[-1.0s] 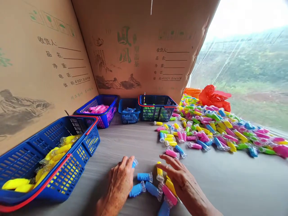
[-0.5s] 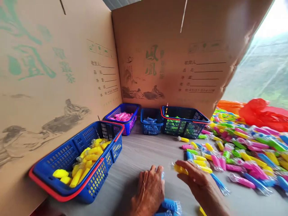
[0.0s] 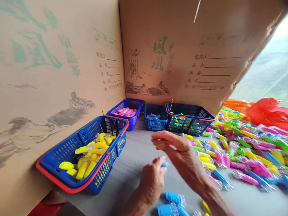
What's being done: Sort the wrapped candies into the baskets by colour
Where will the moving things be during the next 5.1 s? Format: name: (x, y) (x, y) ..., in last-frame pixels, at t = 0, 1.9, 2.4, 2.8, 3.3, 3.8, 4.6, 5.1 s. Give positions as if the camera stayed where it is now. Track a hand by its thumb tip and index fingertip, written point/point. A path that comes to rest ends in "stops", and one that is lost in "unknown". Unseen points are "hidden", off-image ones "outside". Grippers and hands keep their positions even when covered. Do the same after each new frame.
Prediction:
blue wrapped candy: (165, 164) hidden (162, 142) (167, 143) hidden hidden hidden hidden
blue wrapped candy: (166, 210) (166, 210) (166, 210) (166, 210) (166, 210) (173, 208) (176, 185) (178, 174)
blue wrapped candy: (182, 212) (182, 212) (182, 212) (182, 212) (182, 212) (182, 212) (186, 174) (182, 172)
blue wrapped candy: outside outside outside outside outside outside (196, 186) (196, 188)
pink wrapped candy: outside outside outside outside outside outside (194, 175) (192, 174)
pink wrapped candy: (213, 181) (213, 181) (213, 181) (213, 181) (213, 181) (211, 178) (216, 170) (224, 171)
right hand: (157, 142)/(152, 141) (153, 152)/(146, 149) unknown

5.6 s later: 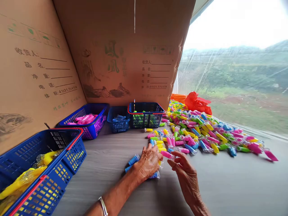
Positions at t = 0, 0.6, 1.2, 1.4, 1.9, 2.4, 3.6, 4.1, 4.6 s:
blue wrapped candy: (133, 160) (133, 160) (133, 160) (133, 160) (133, 160) (133, 160) (119, 147) (105, 145) (102, 132)
pink wrapped candy: (150, 164) (150, 164) (150, 164) (150, 163) (99, 133) hidden hidden hidden hidden
yellow wrapped candy: (159, 162) (123, 149) (127, 149) (124, 150) (117, 149) (119, 148) (116, 149) (114, 148) (113, 146)
pink wrapped candy: (167, 155) (97, 118) hidden hidden hidden hidden hidden hidden hidden
left hand: (159, 163)/(162, 162) (122, 150)/(125, 151) (129, 148)/(129, 153) (127, 146)/(128, 151) (122, 145)/(122, 148) (122, 145)/(124, 145) (118, 144)/(120, 142) unknown
right hand: (170, 159)/(171, 154) (100, 123)/(102, 118) (152, 154)/(149, 154) (155, 166)/(148, 159) (103, 135)/(100, 132) (127, 135)/(126, 135) (111, 148)/(111, 150) (98, 149)/(99, 145) (99, 134)/(99, 131)

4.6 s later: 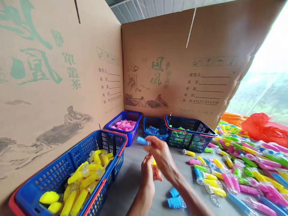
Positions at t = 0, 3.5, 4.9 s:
left hand: (153, 153)/(156, 157) (157, 207)/(161, 200) (156, 150)/(156, 154)
right hand: (146, 145)/(144, 141) (162, 160)/(158, 158) (192, 162)/(186, 159)

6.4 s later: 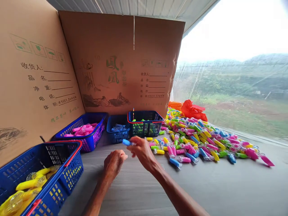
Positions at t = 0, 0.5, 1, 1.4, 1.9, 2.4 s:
yellow wrapped candy: (159, 152) (151, 160) (142, 168) (142, 168) (129, 151) (123, 153)
green wrapped candy: (155, 148) (155, 148) (154, 146) (147, 142) hidden hidden
pink wrapped candy: (152, 144) (152, 144) (152, 144) (152, 144) (152, 144) (144, 156)
left hand: (126, 156)/(125, 162) (130, 158)/(131, 162) (136, 163)/(140, 154) (139, 170)/(143, 168) (131, 152)/(131, 152) (126, 149)/(129, 151)
right hand: (129, 147)/(128, 144) (158, 146)/(156, 148) (156, 149)/(153, 150) (146, 143)/(148, 145) (157, 149)/(153, 149) (146, 161)/(147, 163)

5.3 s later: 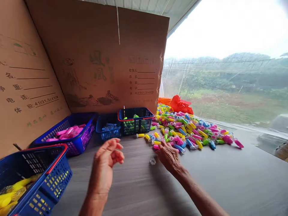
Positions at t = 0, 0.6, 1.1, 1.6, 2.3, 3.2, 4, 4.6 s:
pink wrapped candy: (156, 147) (123, 142) (55, 144) hidden hidden hidden hidden hidden
blue wrapped candy: hidden (164, 164) (164, 164) (164, 164) (143, 165) (118, 159) (116, 156) (116, 156)
pink wrapped candy: hidden hidden hidden hidden hidden (141, 148) (138, 150) (145, 141)
left hand: (115, 142)/(117, 142) (136, 158)/(134, 157) (136, 160)/(134, 160) (135, 157)/(138, 158) (147, 167)/(147, 162) (115, 153)/(120, 156) (112, 153)/(119, 153) (114, 152)/(118, 153)
right hand: (160, 150)/(159, 150) (123, 143)/(123, 146) (56, 149)/(54, 143) (138, 159)/(133, 157) (154, 160)/(151, 153) (147, 144)/(144, 142) (143, 150)/(139, 151) (146, 140)/(145, 139)

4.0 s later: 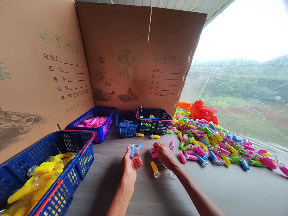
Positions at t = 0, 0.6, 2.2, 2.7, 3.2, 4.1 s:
blue wrapped candy: (132, 151) (132, 151) (138, 152) (137, 152) (135, 158) (127, 124)
pink wrapped candy: (153, 150) (164, 142) hidden hidden hidden hidden
pink wrapped candy: (155, 155) (155, 155) (155, 155) (151, 148) hidden hidden
left hand: (129, 147)/(136, 148) (131, 146)/(135, 148) (137, 149)/(138, 149) (134, 149)/(137, 150) (134, 149)/(137, 150) (130, 123)/(129, 123)
right hand: (158, 150)/(154, 150) (165, 141)/(163, 140) (156, 144)/(153, 143) (151, 150)/(149, 151) (104, 125)/(101, 120) (167, 166)/(161, 156)

